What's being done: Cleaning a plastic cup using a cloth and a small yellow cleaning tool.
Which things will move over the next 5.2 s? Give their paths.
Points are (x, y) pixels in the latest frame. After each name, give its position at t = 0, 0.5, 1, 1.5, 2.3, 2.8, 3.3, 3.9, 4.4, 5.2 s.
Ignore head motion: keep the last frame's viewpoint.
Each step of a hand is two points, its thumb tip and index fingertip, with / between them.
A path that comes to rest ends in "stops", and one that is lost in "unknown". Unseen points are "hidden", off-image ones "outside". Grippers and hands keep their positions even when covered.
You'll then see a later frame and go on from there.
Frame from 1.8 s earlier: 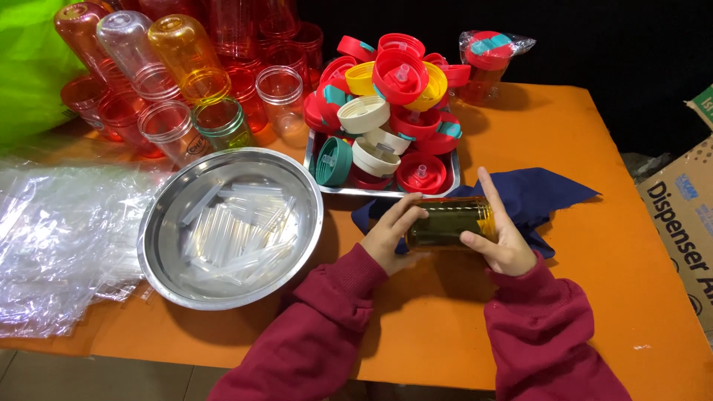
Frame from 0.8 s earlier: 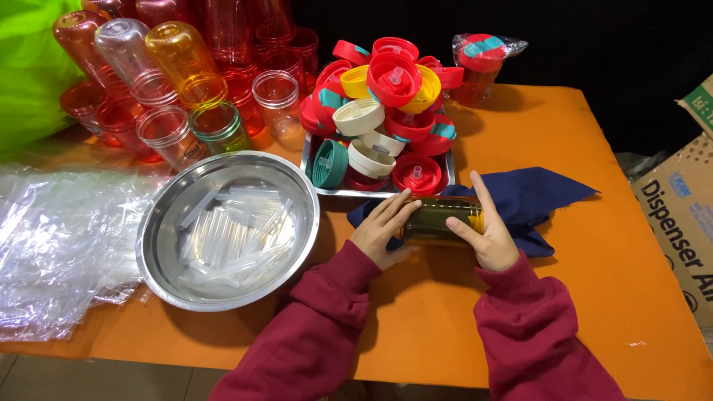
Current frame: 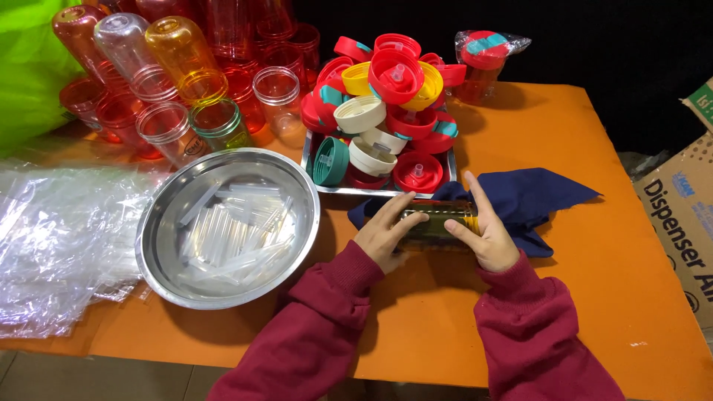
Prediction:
amber transparent plastic cup: (439, 224) (438, 218) (436, 218) (442, 223) (440, 221) (439, 214) (436, 221) (423, 223) (438, 223) (436, 223)
left hand: (411, 251)/(428, 215) (432, 255)/(408, 188) (419, 232)/(393, 183) (407, 247)/(419, 200) (412, 241)/(422, 213) (421, 239)/(399, 185) (432, 259)/(406, 183) (401, 210)/(397, 202) (428, 252)/(408, 190) (417, 241)/(406, 194)
right hand: (452, 222)/(470, 172) (456, 228)/(472, 171) (444, 230)/(466, 173) (461, 209)/(480, 172) (455, 213)/(465, 176) (453, 228)/(475, 174) (447, 227)/(467, 171) (424, 247)/(466, 178) (449, 239)/(479, 175) (447, 241)/(473, 177)

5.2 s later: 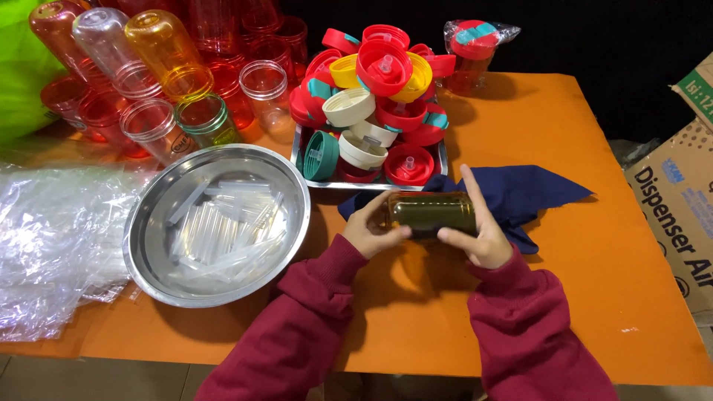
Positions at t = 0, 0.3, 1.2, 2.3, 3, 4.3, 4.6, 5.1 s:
left hand: (411, 234)/(400, 188) (410, 247)/(417, 195) (424, 249)/(394, 178) (421, 237)/(392, 189) (404, 218)/(384, 183) (418, 245)/(396, 181) (417, 250)/(404, 190) (414, 225)/(387, 182)
right hand: (441, 234)/(466, 169) (452, 219)/(471, 167) (442, 229)/(469, 169) (450, 216)/(451, 175) (443, 236)/(461, 174) (446, 235)/(463, 173) (465, 206)/(471, 172) (442, 237)/(463, 174)

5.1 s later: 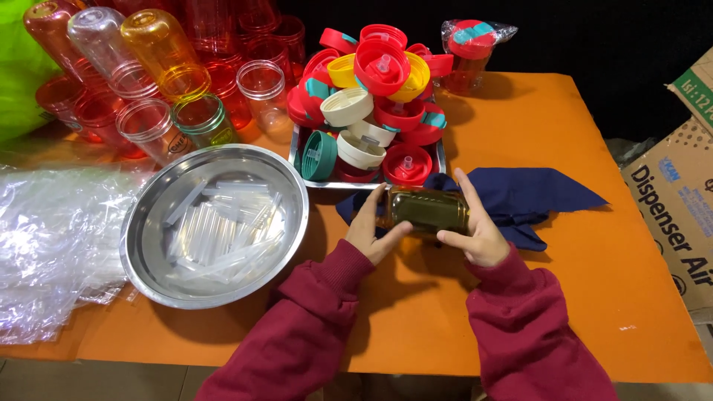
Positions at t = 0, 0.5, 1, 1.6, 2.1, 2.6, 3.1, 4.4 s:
amber transparent plastic cup: (427, 213) (429, 221) (402, 216) (364, 209) (352, 211) (355, 202) (349, 191) (349, 191)
navy blue cloth: (515, 199) (515, 198) (520, 197) (514, 205) (560, 218) (548, 216) (563, 216) (570, 217)
yellow lid with purple tab: (416, 78) (416, 78) (416, 78) (416, 78) (416, 78) (416, 78) (416, 78) (449, 90)
left hand: (411, 223)/(384, 181) (405, 253)/(411, 197) (399, 243)/(385, 188) (380, 240)/(335, 196) (379, 231)/(325, 191) (369, 234)/(312, 187) (427, 185)/(425, 157) (444, 106)/(436, 97)
right hand: (439, 235)/(460, 172) (440, 224)/(456, 172) (455, 200)/(461, 168) (414, 223)/(417, 200) (482, 215)/(487, 193) (406, 237)/(409, 218) (456, 198)/(456, 186) (468, 190)/(460, 182)

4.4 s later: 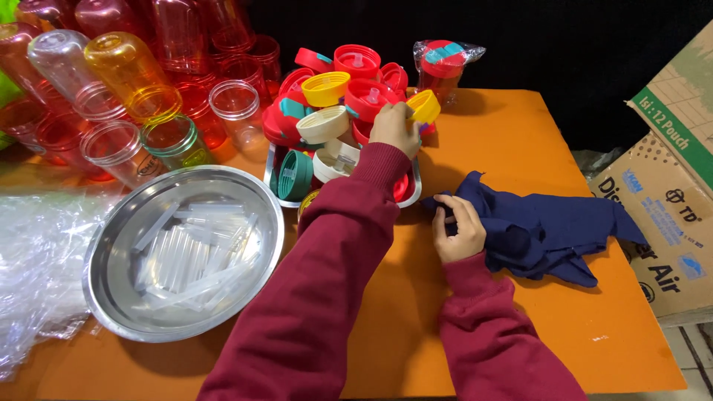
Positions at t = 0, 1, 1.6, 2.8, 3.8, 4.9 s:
navy blue cloth: (539, 231) (533, 231) (519, 232) stops
yellow lid with purple tab: (422, 108) (407, 232) (409, 240) (404, 224) (405, 236) (405, 235)
left hand: (418, 123)/(410, 114) (406, 245)/(407, 234) (400, 248)/(407, 240) (389, 249)/(400, 232) (396, 243)/(405, 235) (396, 244)/(406, 235)
right hand: (442, 205)/(434, 198) (458, 209)/(452, 205) (448, 228)/(413, 199) (391, 280)/(378, 235) (442, 237)/(419, 203) (422, 234)/(422, 204)

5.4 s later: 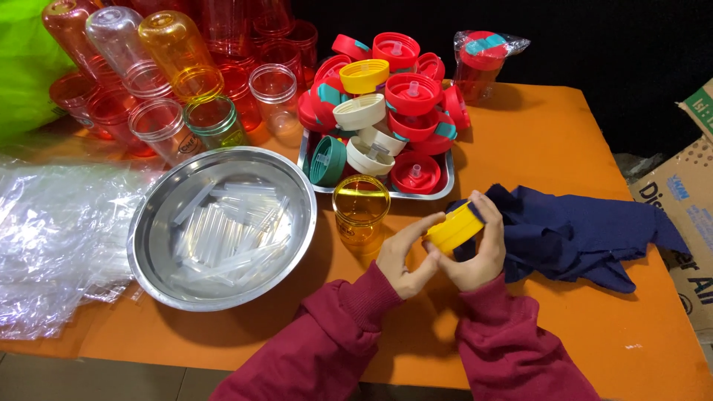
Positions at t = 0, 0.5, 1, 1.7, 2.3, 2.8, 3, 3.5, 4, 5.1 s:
yellow lid with purple tab: (455, 228) (434, 246) (447, 226) (442, 229) (444, 224) (444, 236) (430, 247) (437, 237) (426, 248) (436, 237)
left hand: (437, 254)/(443, 214) (445, 258)/(433, 231) (442, 249)/(431, 226) (435, 248)/(425, 216) (432, 263)/(429, 226) (439, 255)/(430, 223) (431, 263)/(426, 227) (443, 253)/(433, 220) (439, 258)/(438, 228) (445, 253)/(433, 226)
right hand: (426, 244)/(474, 198) (422, 260)/(423, 218) (506, 220)/(456, 196) (479, 240)/(457, 198) (403, 284)/(411, 228) (502, 228)/(458, 201) (442, 270)/(434, 215) (487, 234)/(444, 206) (445, 287)/(442, 222) (469, 243)/(453, 214)

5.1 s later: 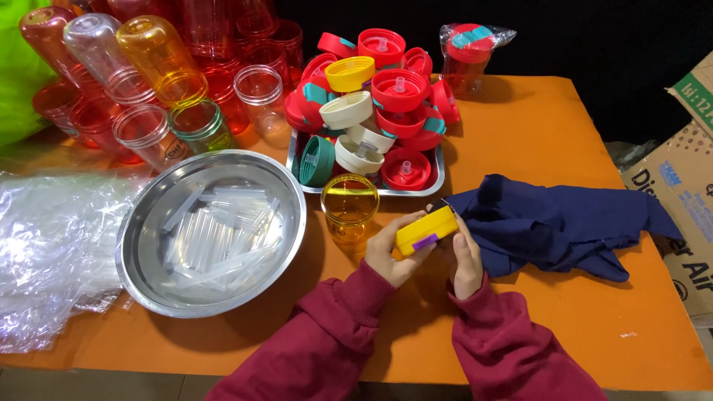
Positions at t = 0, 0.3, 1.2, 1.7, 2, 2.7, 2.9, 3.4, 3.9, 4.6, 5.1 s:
yellow lid with purple tab: (427, 231) (442, 234) (435, 227) (432, 237) (432, 239) (430, 236) (431, 240) (428, 237) (436, 237) (424, 227) (432, 221)
left hand: (435, 246)/(422, 220) (432, 265)/(433, 218) (434, 258)/(425, 222) (436, 249)/(429, 221) (428, 256)/(423, 227) (437, 255)/(433, 213) (435, 257)/(436, 216) (433, 255)/(433, 212) (436, 261)/(427, 207) (423, 243)/(416, 214) (422, 249)/(415, 217)
right hand: (459, 235)/(443, 207) (423, 249)/(462, 202) (398, 286)/(394, 237) (480, 230)/(446, 201) (459, 251)/(453, 202) (473, 235)/(444, 198) (460, 256)/(455, 204) (458, 244)/(448, 201) (411, 258)/(452, 209) (435, 242)/(439, 209) (411, 273)/(408, 229)

